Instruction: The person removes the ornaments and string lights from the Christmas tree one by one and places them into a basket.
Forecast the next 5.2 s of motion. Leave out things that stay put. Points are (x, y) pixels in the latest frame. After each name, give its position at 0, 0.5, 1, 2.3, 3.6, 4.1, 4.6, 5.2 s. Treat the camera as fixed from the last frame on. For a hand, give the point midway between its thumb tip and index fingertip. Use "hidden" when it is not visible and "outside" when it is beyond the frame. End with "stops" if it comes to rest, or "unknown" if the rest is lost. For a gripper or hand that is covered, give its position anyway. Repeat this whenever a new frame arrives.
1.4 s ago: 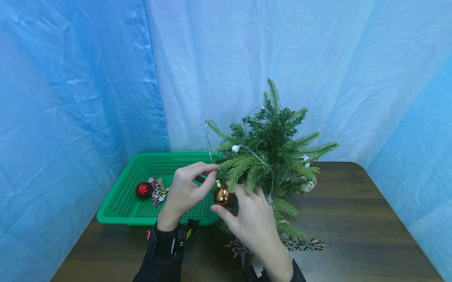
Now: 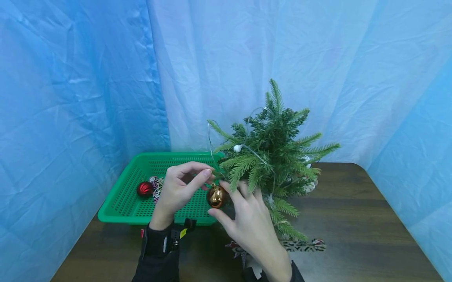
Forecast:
gold ball ornament: (217, 197) (210, 192) (199, 185) (162, 169) (158, 197) (147, 200) stops
left hand: (209, 172) (204, 165) (191, 160) (156, 153) (149, 187) (142, 187) (139, 188) (138, 186)
right hand: (213, 195) (214, 195) (216, 204) (189, 231) stops

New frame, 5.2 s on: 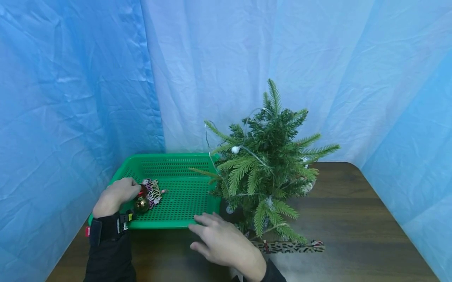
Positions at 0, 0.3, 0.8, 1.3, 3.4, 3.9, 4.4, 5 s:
cream fabric snowman ornament: (307, 186) (307, 186) (307, 186) (307, 186) hidden hidden (320, 206) (318, 205)
left hand: (132, 190) (140, 172) (152, 172) (201, 178) (322, 170) (325, 170) stops
right hand: (188, 236) (187, 241) (247, 253) (324, 192) (311, 189) (312, 191) (312, 192) (308, 192)

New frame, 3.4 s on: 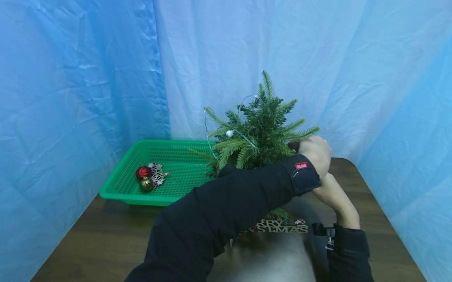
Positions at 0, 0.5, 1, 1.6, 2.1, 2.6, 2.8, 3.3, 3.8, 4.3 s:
cream fabric snowman ornament: hidden hidden (304, 191) (303, 190) (307, 187) (310, 185) (310, 185) (312, 184) stops
left hand: (311, 159) (314, 159) (316, 158) (315, 158) (315, 156) (316, 156) (317, 155) (322, 153) stops
right hand: (302, 178) (302, 180) (302, 180) (298, 180) (306, 181) (310, 181) (311, 181) (312, 182) stops

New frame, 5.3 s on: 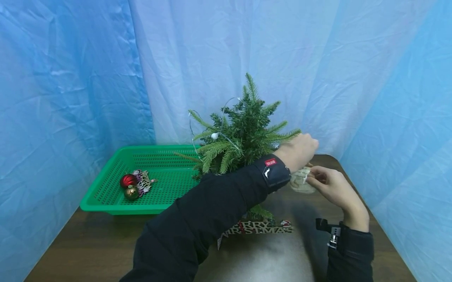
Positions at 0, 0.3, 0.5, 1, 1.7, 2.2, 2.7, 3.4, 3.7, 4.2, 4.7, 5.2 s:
cream fabric snowman ornament: (302, 179) (304, 178) (304, 178) (307, 179) (323, 182) (322, 198) (314, 209) (289, 215) (282, 212) (266, 208) (259, 207) (251, 208)
left hand: (306, 151) (306, 152) (307, 153) (308, 156) (323, 163) (321, 168) (304, 186) (271, 195) (259, 194) (249, 187) (244, 189) (237, 193)
right hand: (302, 178) (306, 172) (306, 172) (308, 172) (325, 179) (328, 197) (320, 207) (298, 214) (289, 212) (272, 203) (264, 201) (255, 202)

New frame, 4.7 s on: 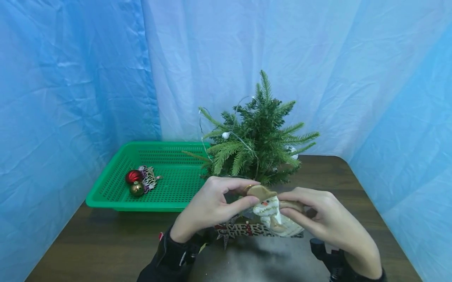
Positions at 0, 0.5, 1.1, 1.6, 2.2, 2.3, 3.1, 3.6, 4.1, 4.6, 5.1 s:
cream fabric snowman ornament: (273, 213) (264, 214) (254, 216) (220, 197) (165, 174) (159, 170) (169, 150) (192, 159) (199, 165) (196, 170) (196, 173)
left hand: (256, 193) (249, 197) (241, 198) (199, 182) (152, 147) (149, 141) (156, 132) (179, 142) (187, 152) (186, 158) (185, 163)
right hand: (277, 207) (268, 208) (258, 206) (263, 203) (247, 219) (242, 221) (198, 228) (185, 217) (188, 214) stops

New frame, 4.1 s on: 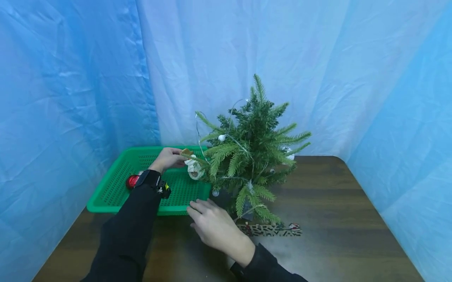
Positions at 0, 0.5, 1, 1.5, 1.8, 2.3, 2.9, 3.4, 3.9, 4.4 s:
cream fabric snowman ornament: (194, 166) (192, 171) (193, 174) (192, 174) (192, 175) (193, 176) (192, 181) stops
left hand: (186, 156) (185, 162) (184, 167) (184, 170) (183, 170) (184, 172) (182, 147) (190, 126) (199, 124) (251, 153)
right hand: (187, 216) (187, 216) (187, 217) (187, 217) (187, 217) (188, 217) (183, 222) (195, 227) (242, 210) (291, 182)

